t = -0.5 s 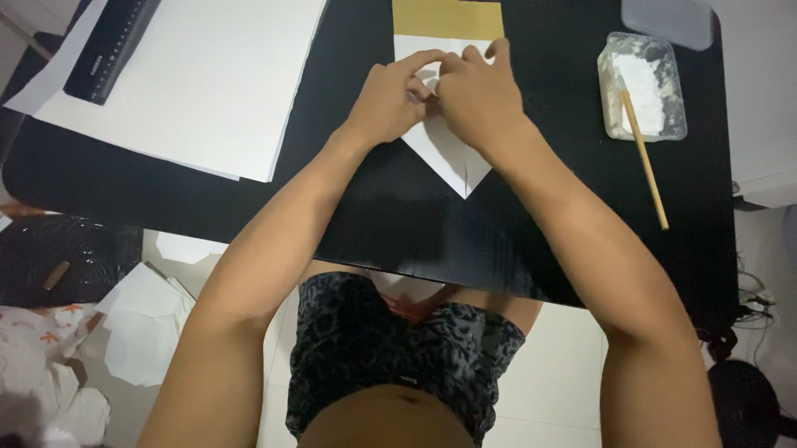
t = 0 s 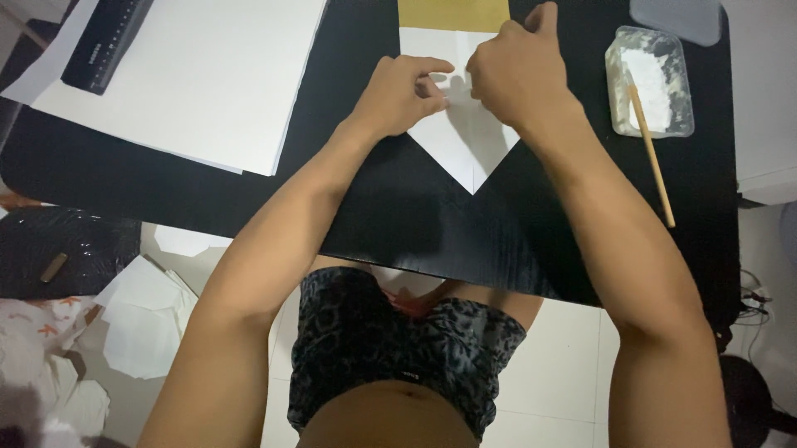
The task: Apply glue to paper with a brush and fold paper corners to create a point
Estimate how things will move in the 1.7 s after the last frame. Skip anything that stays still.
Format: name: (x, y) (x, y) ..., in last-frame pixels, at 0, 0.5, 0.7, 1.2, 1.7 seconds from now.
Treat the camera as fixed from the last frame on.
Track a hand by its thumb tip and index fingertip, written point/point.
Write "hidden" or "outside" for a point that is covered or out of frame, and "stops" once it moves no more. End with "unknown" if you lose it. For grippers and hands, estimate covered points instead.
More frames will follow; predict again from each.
left hand: (444, 100)/(452, 71) (443, 96)/(452, 87) (447, 100)/(457, 87) (499, 95)/(497, 101) (502, 81)/(502, 92)
right hand: (480, 76)/(483, 77) (497, 102)/(499, 103) stops

